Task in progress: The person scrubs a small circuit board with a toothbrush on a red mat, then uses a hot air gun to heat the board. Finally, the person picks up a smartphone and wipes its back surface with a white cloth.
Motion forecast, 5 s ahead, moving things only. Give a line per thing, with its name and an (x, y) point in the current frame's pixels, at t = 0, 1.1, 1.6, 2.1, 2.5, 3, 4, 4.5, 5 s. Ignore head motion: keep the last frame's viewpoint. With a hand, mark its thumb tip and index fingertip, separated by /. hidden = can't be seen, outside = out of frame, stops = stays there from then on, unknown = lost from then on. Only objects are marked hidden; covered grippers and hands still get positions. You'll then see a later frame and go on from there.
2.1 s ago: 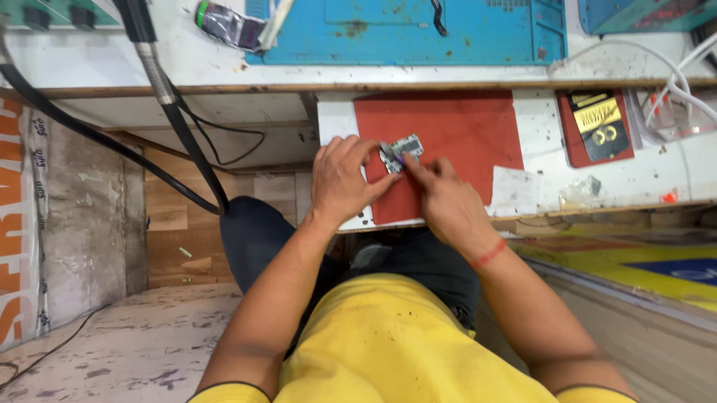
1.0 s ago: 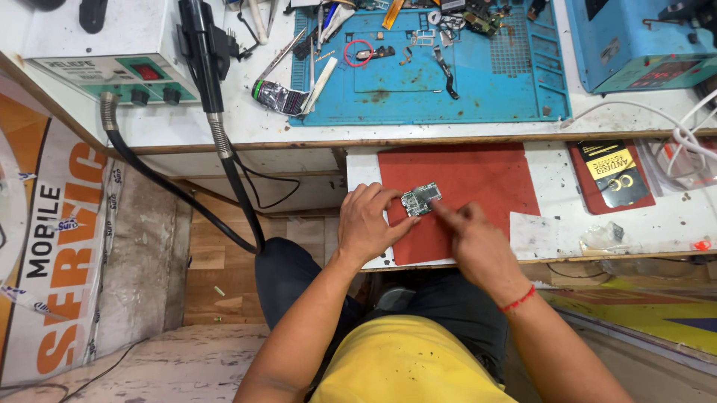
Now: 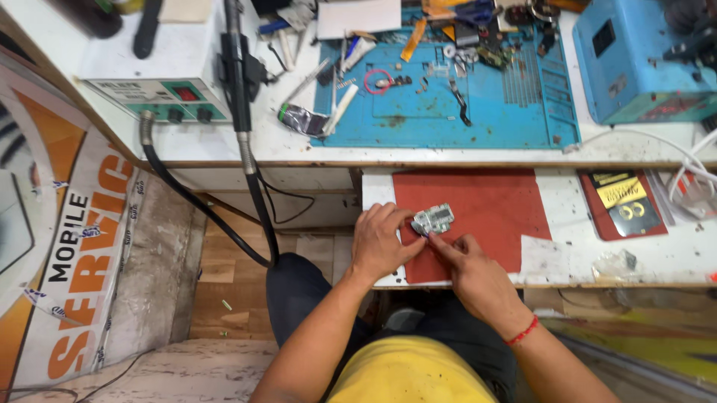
small green circuit board: (434, 219) (435, 223) (436, 223) (437, 223) (437, 221) (438, 221) (435, 235) stops
purple and teal toothbrush: (428, 234) (453, 217) (455, 221) (453, 223) (443, 236) (427, 218) (439, 246) (429, 252) (440, 245)
left hand: (426, 239)/(413, 217) (431, 242)/(415, 221) (432, 245)/(416, 220) (428, 241)/(420, 215) (431, 241)/(410, 211) (429, 241)/(409, 206) (429, 261)/(414, 233) stops
right hand: (463, 259)/(437, 227) (479, 249)/(455, 219) (478, 260)/(456, 229) (484, 249)/(451, 227) (478, 254)/(446, 228) (463, 252)/(437, 223) (471, 277)/(442, 242) (465, 279)/(438, 244) (471, 273)/(447, 241)

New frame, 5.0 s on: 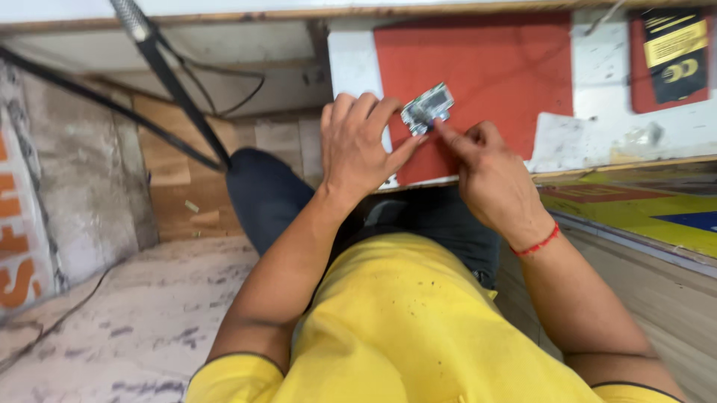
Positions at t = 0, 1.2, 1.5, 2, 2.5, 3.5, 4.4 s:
purple and teal toothbrush: (432, 123) (435, 109) (450, 105) (461, 101) (456, 90) (450, 122) (432, 109)
right hand: (469, 156)/(442, 119) (466, 143)/(448, 105) (476, 138)/(462, 106) (481, 151)/(456, 113) (474, 138)/(449, 104) (481, 159)/(457, 117) (461, 157)/(438, 118)

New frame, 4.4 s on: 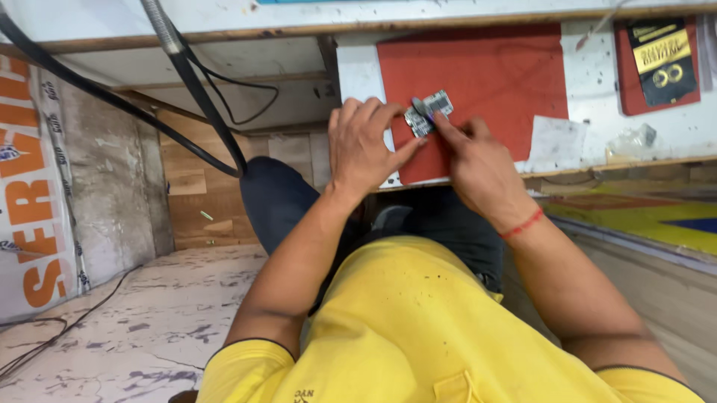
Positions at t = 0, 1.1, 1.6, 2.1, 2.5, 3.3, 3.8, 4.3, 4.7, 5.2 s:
purple and teal toothbrush: (431, 116) (426, 132) (429, 129) (430, 130) (440, 120) (443, 85) (424, 110) (514, 69) (544, 81) (559, 76)
black hot air gun with hose: hidden hidden hidden hidden hidden hidden hidden hidden (164, 14) outside
left hand: (420, 144)/(401, 117) (421, 144)/(404, 114) (421, 144)/(404, 112) (419, 145)/(403, 114) (422, 141)/(405, 112) (414, 131)/(407, 98) (412, 128)/(405, 97) (421, 129)/(401, 85) outside (269, 40)/(246, 3)
right hand: (460, 161)/(437, 125) (470, 157)/(440, 125) (470, 151)/(442, 119) (468, 155)/(441, 122) (474, 153)/(448, 117) (488, 93)/(442, 93) (472, 93)/(431, 95) (534, 86)/(520, 60) (538, 109)/(545, 83) (497, 105)/(534, 55)

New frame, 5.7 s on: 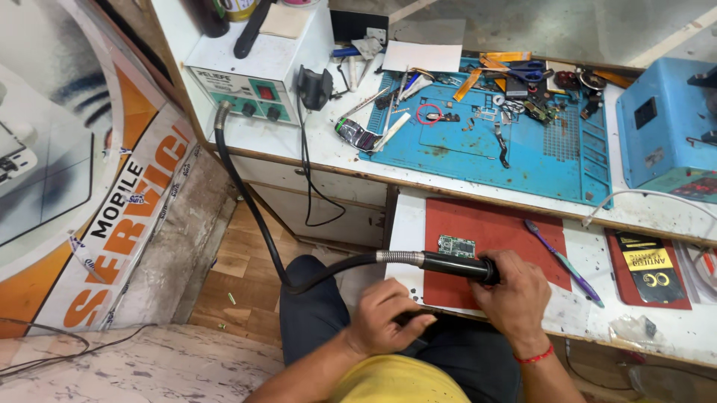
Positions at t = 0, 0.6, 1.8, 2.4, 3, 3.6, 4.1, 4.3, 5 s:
black hot air gun with hose: (462, 266) (407, 284) (403, 267) (407, 266) (406, 266) (406, 269) (411, 270) (411, 271) (403, 245)
left hand: (436, 316)/(415, 295) (413, 274)/(427, 266) (409, 254)/(413, 253) (423, 261)/(419, 248) (424, 264)/(420, 252) (421, 263)/(418, 251) (426, 268)/(422, 253) (424, 265)/(422, 250) (410, 231)/(415, 234)
right hand: (473, 273)/(482, 257) (522, 261)/(483, 241) (486, 264)/(481, 239) stops

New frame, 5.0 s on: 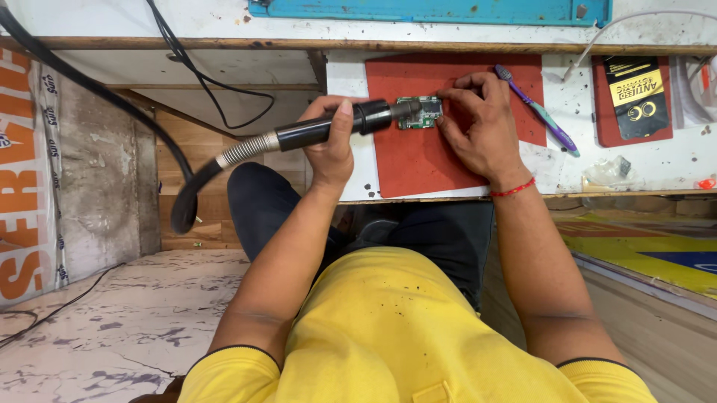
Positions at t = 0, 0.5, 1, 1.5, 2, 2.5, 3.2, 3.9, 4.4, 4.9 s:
small green circuit board: (419, 112) (428, 105) (427, 112) (417, 120) (414, 122) stops
left hand: (346, 104)/(355, 105) (364, 108)/(368, 108) (362, 110)/(366, 112) (357, 112)/(360, 113) (355, 114)/(359, 115) (355, 113)/(360, 112) (355, 113)/(358, 116) (352, 115)/(354, 118) (348, 116)/(352, 117) (344, 113)/(348, 116)
right hand: (442, 121)/(443, 96) (449, 115)/(452, 91) (450, 115)/(448, 93) (445, 125)/(441, 100) (440, 127)/(433, 103) stops

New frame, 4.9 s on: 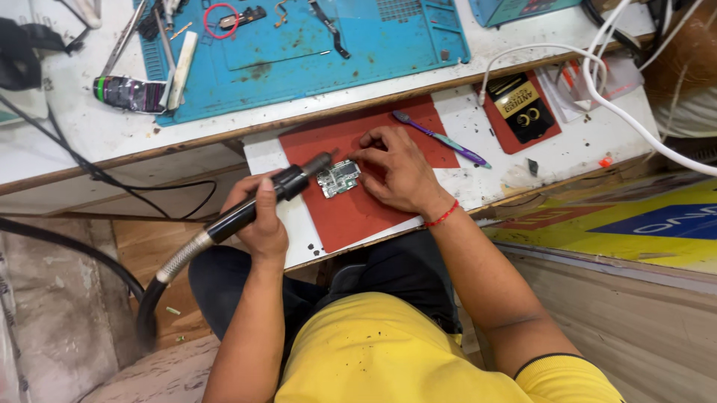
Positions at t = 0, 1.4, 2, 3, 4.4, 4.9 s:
black hot air gun with hose: (266, 199) (254, 237) (273, 208) (273, 209) (282, 215) (281, 216)
left hand: (270, 186)/(277, 186) (247, 241)/(253, 218) (269, 200)/(277, 191) (271, 205)/(273, 197) (284, 208)/(286, 199) (278, 209)/(279, 199)
right hand: (364, 177)/(353, 157) (358, 133)/(351, 123) (360, 175)/(350, 150) (363, 170)/(354, 148) stops

